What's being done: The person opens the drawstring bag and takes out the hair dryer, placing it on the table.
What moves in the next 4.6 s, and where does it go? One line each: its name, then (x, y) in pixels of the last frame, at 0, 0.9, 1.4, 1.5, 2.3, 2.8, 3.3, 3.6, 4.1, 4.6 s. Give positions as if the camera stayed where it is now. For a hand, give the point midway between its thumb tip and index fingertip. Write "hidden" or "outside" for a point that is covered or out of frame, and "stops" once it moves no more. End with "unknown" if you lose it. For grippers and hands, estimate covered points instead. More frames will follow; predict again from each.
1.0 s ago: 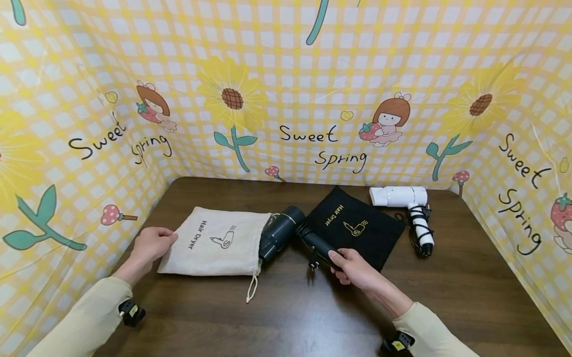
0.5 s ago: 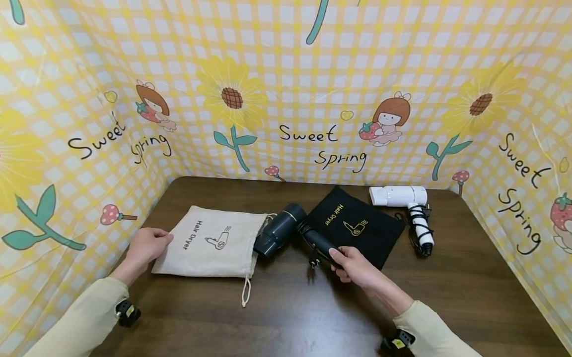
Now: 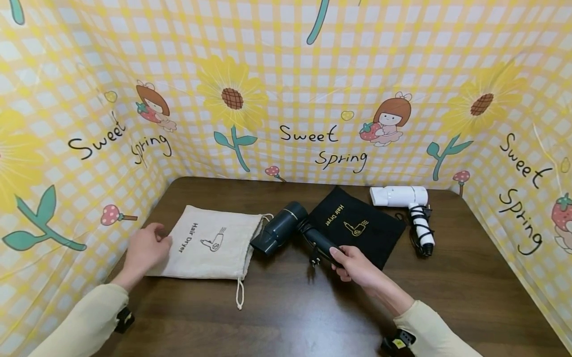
dark green hair dryer: (290, 221) (289, 217) (288, 215) (288, 214) (282, 208) (279, 206) stops
left hand: (161, 232) (207, 251) (204, 251) (204, 252) (200, 252) stops
right hand: (320, 252) (317, 249) (315, 247) (314, 246) (303, 237) (296, 233) (292, 230) (290, 230) (286, 232) (285, 237)

